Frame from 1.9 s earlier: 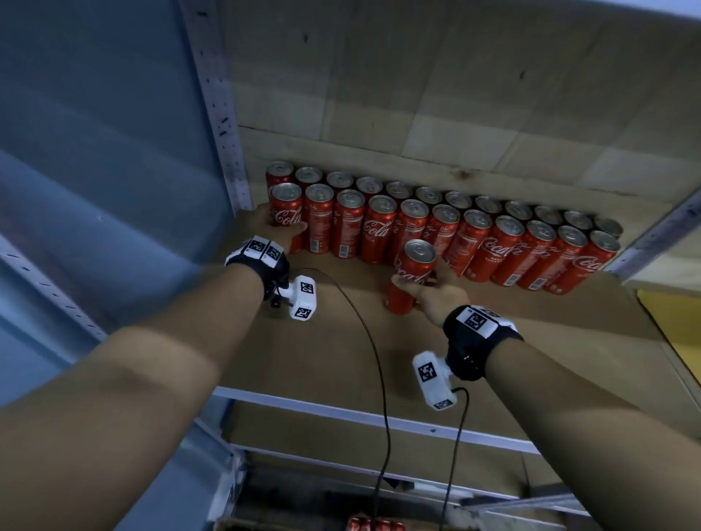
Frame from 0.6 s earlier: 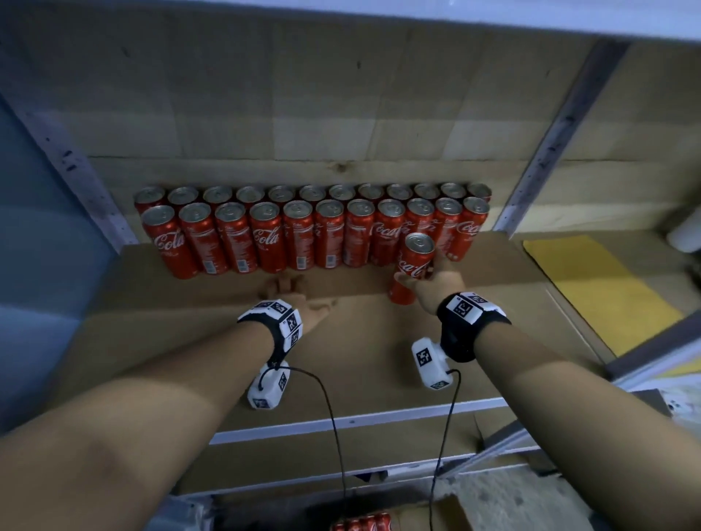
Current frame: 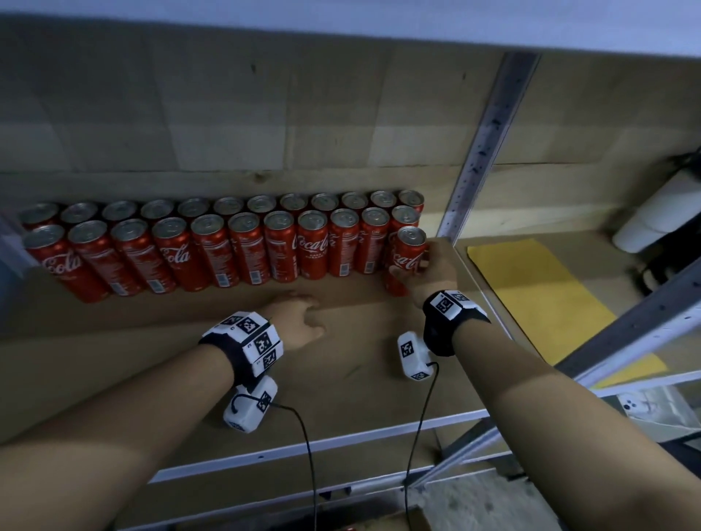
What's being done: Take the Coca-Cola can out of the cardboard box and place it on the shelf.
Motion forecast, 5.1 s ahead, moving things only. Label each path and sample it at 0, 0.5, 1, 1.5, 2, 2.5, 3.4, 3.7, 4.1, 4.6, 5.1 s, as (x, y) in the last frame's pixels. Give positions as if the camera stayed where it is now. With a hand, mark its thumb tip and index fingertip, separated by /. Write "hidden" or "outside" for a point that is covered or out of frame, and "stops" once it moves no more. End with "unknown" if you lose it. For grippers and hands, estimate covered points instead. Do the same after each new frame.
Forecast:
left hand: (325, 326)/(315, 296) (339, 314)/(326, 290) (341, 331)/(327, 297) (333, 340)/(317, 309) (420, 519)/(374, 467) outside outside outside outside outside outside
right hand: (389, 269)/(416, 249) (385, 271)/(407, 252) (384, 270)/(407, 256) (414, 292)/(430, 266) (512, 494)/(488, 417) outside outside outside outside outside outside

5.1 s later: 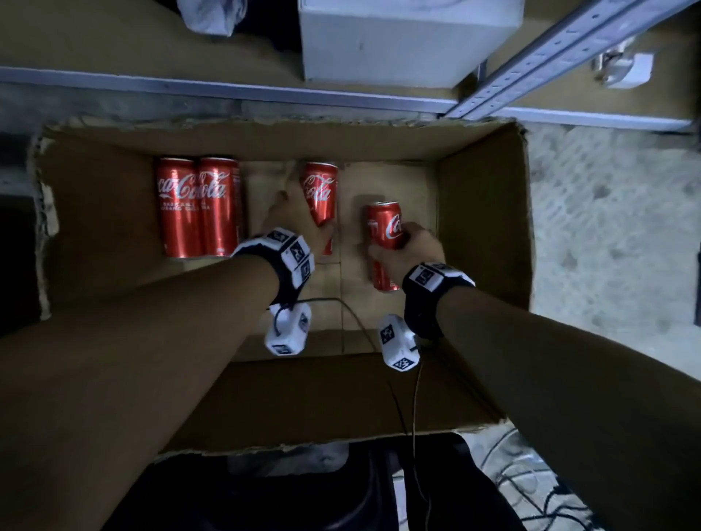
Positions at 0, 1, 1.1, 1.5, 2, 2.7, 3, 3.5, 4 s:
red Coca-Cola can: (386, 245) (445, 301) (484, 329) hidden hidden hidden hidden hidden hidden
red Coca-Cola can: (319, 206) (234, 297) (191, 326) hidden hidden hidden hidden hidden hidden
left hand: (333, 221)/(293, 181) (274, 305)/(244, 296) (236, 343)/(195, 325) unknown
right hand: (368, 248)/(387, 232) (396, 294)/(430, 279) (415, 330)/(456, 300) unknown

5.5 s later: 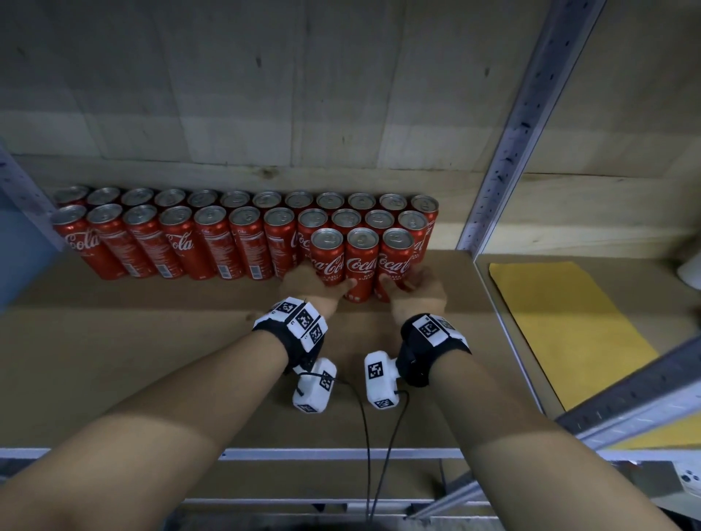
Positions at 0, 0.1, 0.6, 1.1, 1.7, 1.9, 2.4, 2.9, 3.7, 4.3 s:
left hand: (362, 275)/(326, 266) (361, 276)/(320, 264) (361, 282)/(316, 253) (347, 406)/(302, 348) outside outside outside outside outside outside
right hand: (381, 274)/(402, 267) (382, 275)/(403, 268) (385, 291)/(406, 278) (435, 422)/(443, 350) outside outside outside outside outside outside

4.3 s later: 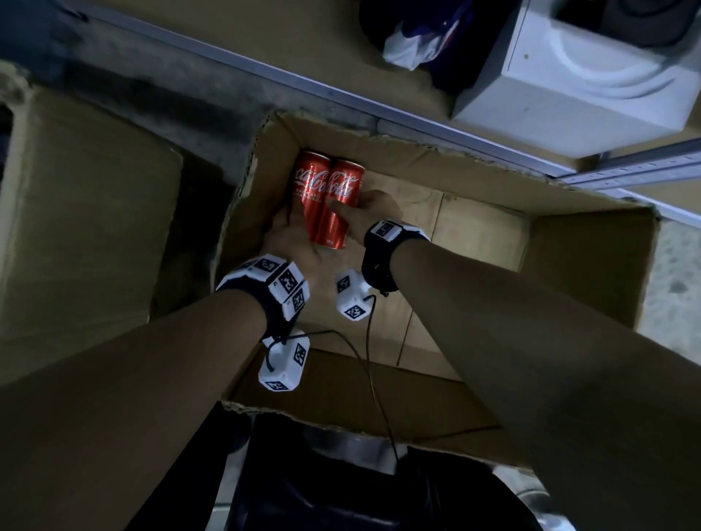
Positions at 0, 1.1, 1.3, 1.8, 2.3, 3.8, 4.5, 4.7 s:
red Coca-Cola can: (338, 204) (469, 273) (469, 278) (623, 398) hidden hidden hidden hidden
red Coca-Cola can: (309, 194) (372, 212) (365, 243) (308, 360) hidden hidden hidden hidden
left hand: (328, 223)/(294, 199) (385, 224)/(352, 214) (387, 251)/(354, 236) (375, 379)/(343, 320) unknown
right hand: (327, 196)/(348, 202) (448, 274)/(473, 256) (452, 279)/(478, 263) (543, 386)/(584, 358) unknown

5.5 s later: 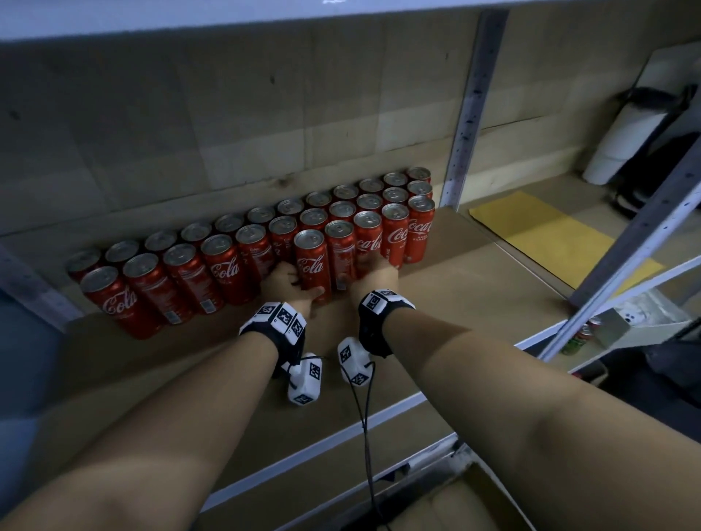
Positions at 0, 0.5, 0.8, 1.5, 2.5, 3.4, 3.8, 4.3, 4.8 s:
open cardboard box: (455, 506) (455, 506) (455, 506) (455, 506) (455, 506) (455, 506) outside outside outside
left hand: (323, 292)/(299, 275) (328, 286)/(295, 275) (349, 279)/(282, 267) (344, 271)/(289, 271) outside outside outside unknown
right hand: (346, 278)/(357, 265) (345, 271)/(363, 264) (395, 246)/(457, 224) (415, 250)/(430, 228) (622, 480)/(583, 433) outside outside/(526, 496) (516, 518)/(516, 510) (585, 529)/(587, 521)

